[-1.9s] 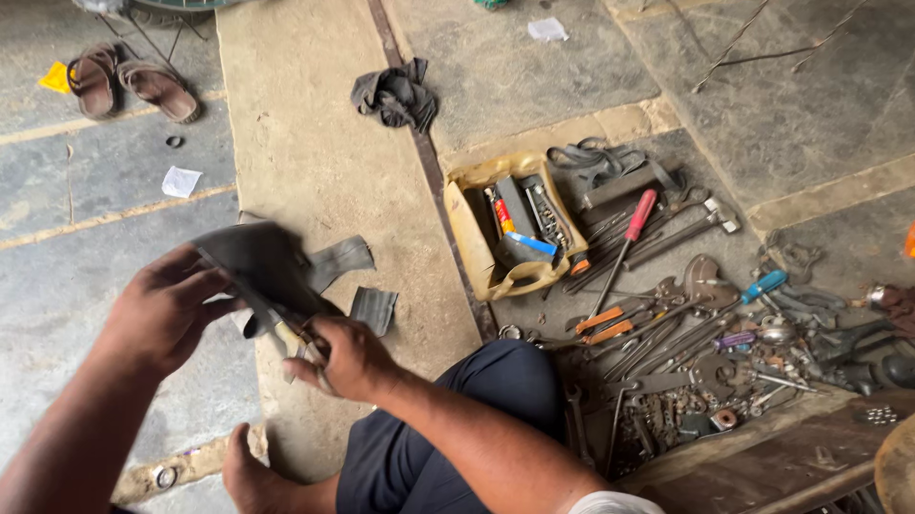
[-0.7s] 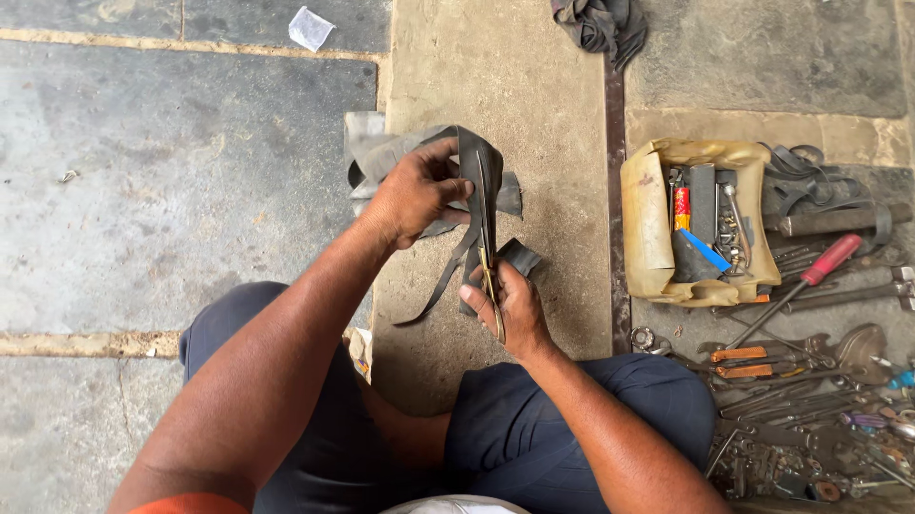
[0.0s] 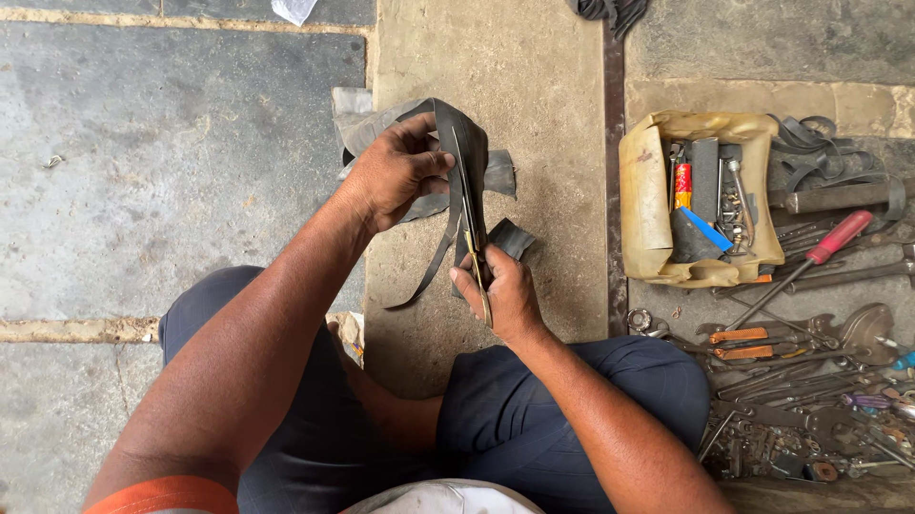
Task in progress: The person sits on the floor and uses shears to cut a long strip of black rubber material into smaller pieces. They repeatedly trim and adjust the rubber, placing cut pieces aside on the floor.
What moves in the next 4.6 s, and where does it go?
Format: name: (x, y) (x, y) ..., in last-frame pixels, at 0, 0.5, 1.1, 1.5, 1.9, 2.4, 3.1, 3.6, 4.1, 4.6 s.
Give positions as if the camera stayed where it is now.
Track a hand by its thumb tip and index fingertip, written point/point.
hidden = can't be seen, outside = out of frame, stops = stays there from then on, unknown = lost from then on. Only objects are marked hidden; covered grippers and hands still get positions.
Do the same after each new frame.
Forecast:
large brass-handled shears: (470, 238) (475, 239) (474, 240) (452, 238) (447, 247) (456, 239) (484, 227) (596, 228) (457, 327) (601, 201)
long black rubber strip: (455, 147) (464, 151) (462, 151) (442, 177) (432, 174) (435, 169) (468, 162) (691, 128) (442, 200) (508, 217)
left hand: (451, 160)/(461, 129) (459, 187)/(464, 130) (453, 183)/(459, 131) (426, 121)/(443, 156) (414, 139)/(421, 142) (422, 159)/(426, 145) (463, 164)/(470, 119) (624, 136)/(672, 76) (427, 172)/(426, 121) (506, 259)/(520, 218)
right hand: (454, 272)/(466, 273) (454, 272)/(469, 269) (456, 274)/(470, 275) (448, 279)/(468, 274) (440, 290)/(461, 280) (442, 283)/(456, 281) (462, 267)/(473, 265) (535, 283)/(560, 263) (455, 362)/(467, 339) (560, 233)/(569, 221)

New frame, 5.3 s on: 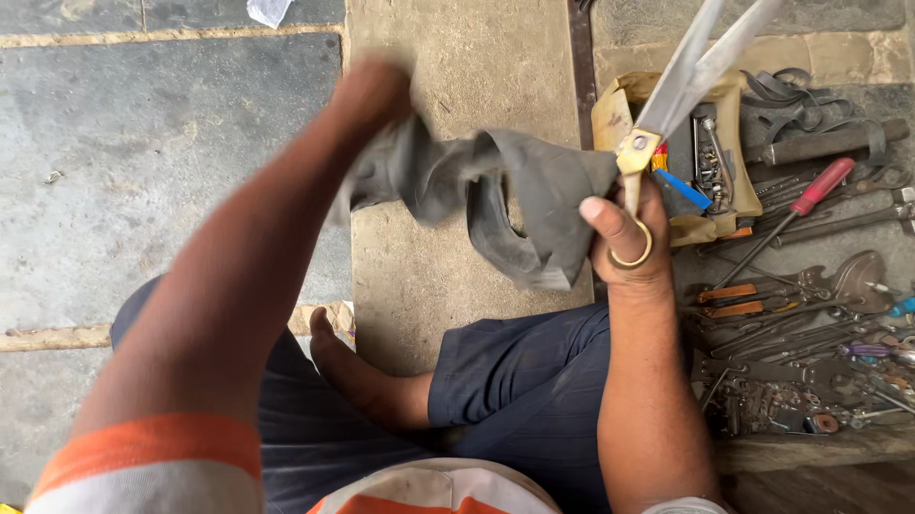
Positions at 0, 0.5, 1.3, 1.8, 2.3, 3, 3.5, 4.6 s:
large brass-handled shears: (640, 146) (642, 139) (590, 149) (489, 210) (464, 232) (475, 213) stops
long black rubber strip: (515, 186) (586, 129) (514, 163) (466, 134) (452, 122) (484, 137) stops
right hand: (595, 208)/(587, 160) (585, 187)/(595, 147) (544, 182)/(560, 146) (476, 254)/(477, 233) (459, 274)/(460, 260) (453, 253)/(467, 235) (453, 252)/(467, 233) (456, 253)/(474, 238)

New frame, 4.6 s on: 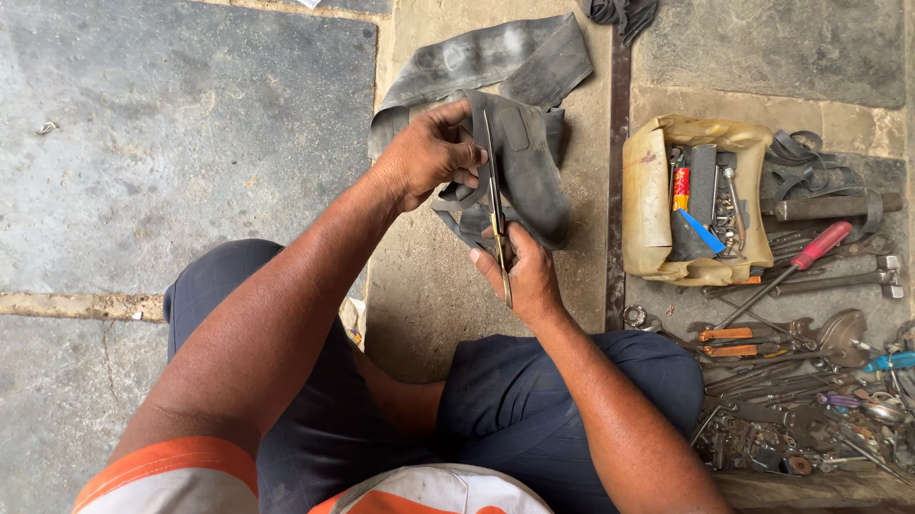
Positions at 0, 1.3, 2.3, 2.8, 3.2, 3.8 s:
left hand: (483, 154)/(488, 112) (466, 129)/(471, 119) (473, 152)/(480, 106) (463, 138)/(469, 117) (475, 151)/(482, 125) (469, 154)/(479, 122)

